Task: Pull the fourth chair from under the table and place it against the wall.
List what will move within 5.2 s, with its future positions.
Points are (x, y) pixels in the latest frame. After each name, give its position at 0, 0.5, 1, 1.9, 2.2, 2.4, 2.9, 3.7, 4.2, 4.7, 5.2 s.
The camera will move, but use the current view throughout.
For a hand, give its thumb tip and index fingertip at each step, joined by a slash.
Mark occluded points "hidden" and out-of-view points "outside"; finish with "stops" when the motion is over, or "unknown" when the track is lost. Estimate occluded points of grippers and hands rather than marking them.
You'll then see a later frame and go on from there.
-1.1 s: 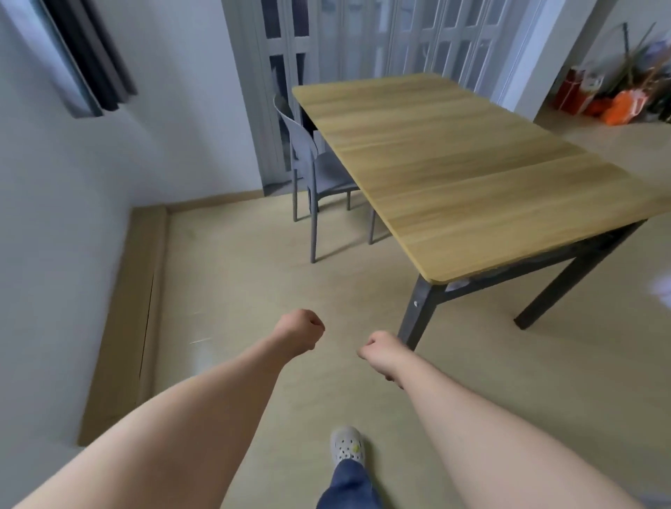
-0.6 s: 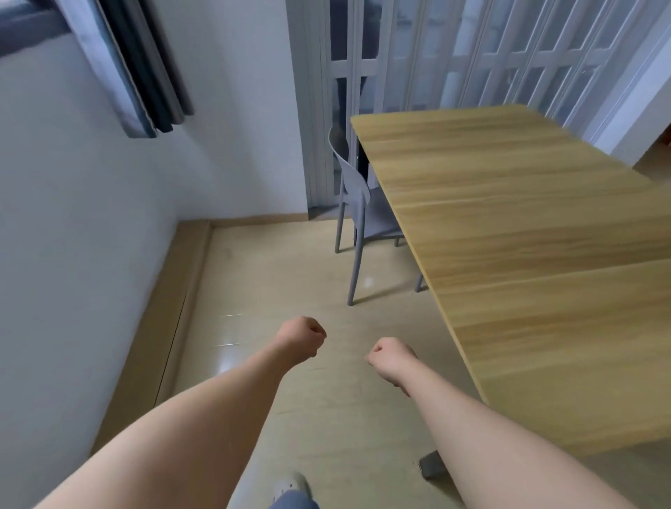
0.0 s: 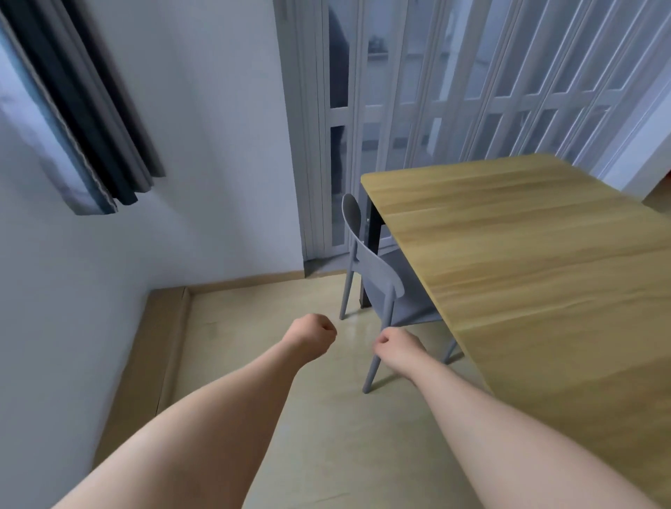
gray plastic chair: (386, 289) (386, 289) (377, 285) (365, 309) (346, 322) (339, 336) (320, 408) outside outside outside outside
left hand: (324, 331)/(335, 334) (340, 218)/(347, 220) (340, 220)/(357, 226) (314, 281)/(322, 290) (292, 319)/(303, 329) (265, 354)/(282, 355) outside outside unknown
right hand: (383, 341)/(375, 349) (377, 226)/(378, 233) (357, 241)/(354, 242) (357, 301)/(345, 301) (344, 336)/(334, 336) (326, 374)/(319, 368) outside outside unknown

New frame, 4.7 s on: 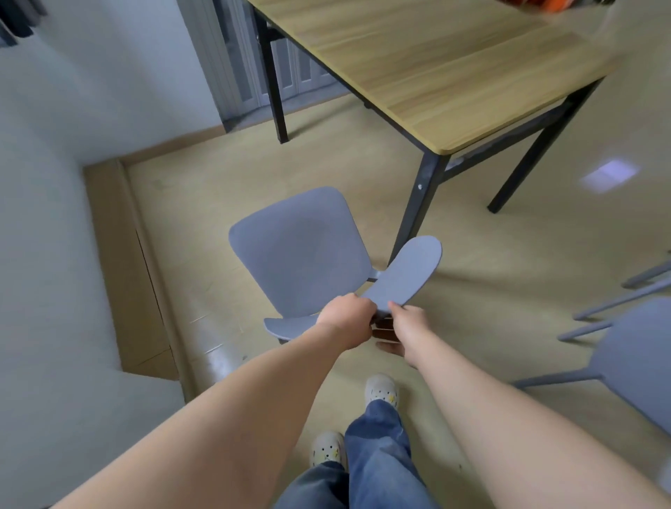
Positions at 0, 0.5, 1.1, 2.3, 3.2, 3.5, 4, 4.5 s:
gray plastic chair: (320, 273) (337, 285) (428, 357) outside (653, 499) outside outside outside
left hand: (359, 317)/(363, 321) (367, 329)/(374, 312) (508, 385)/(504, 379) outside outside outside outside outside
right hand: (393, 304)/(382, 310) (401, 338)/(402, 330) (573, 421)/(571, 426) outside outside outside outside outside

